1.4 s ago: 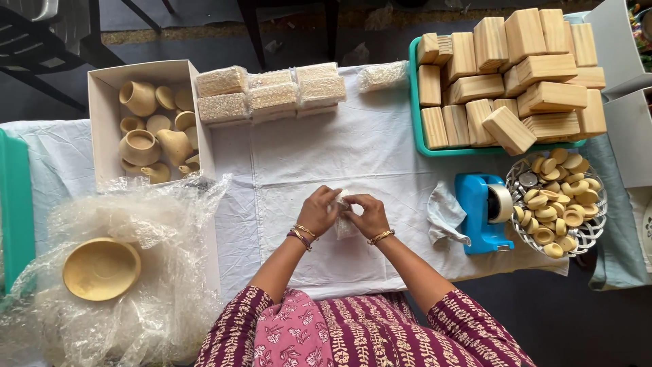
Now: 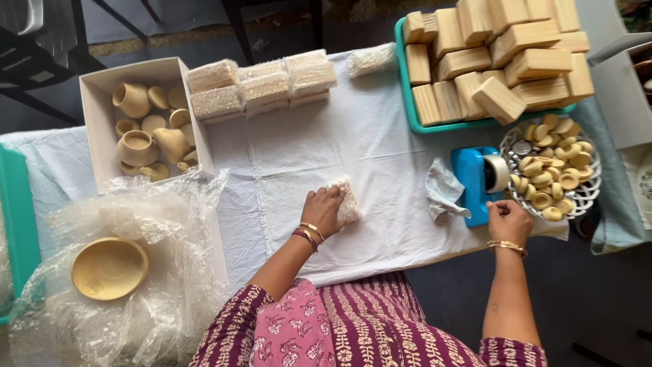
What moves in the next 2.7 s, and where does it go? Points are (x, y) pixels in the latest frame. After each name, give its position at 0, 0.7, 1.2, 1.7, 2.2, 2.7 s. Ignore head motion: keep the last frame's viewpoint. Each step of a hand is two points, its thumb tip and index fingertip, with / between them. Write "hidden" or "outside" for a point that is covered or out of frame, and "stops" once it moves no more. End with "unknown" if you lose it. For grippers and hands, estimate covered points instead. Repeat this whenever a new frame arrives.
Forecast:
strip of clear tape: hidden (495, 197) (493, 213) (424, 202) (355, 192) (354, 190)
right hand: (489, 204)/(495, 206) (496, 200)/(500, 201) (499, 213)/(500, 212) (454, 235)/(452, 235) (357, 191)/(357, 191) (351, 188)/(360, 183)

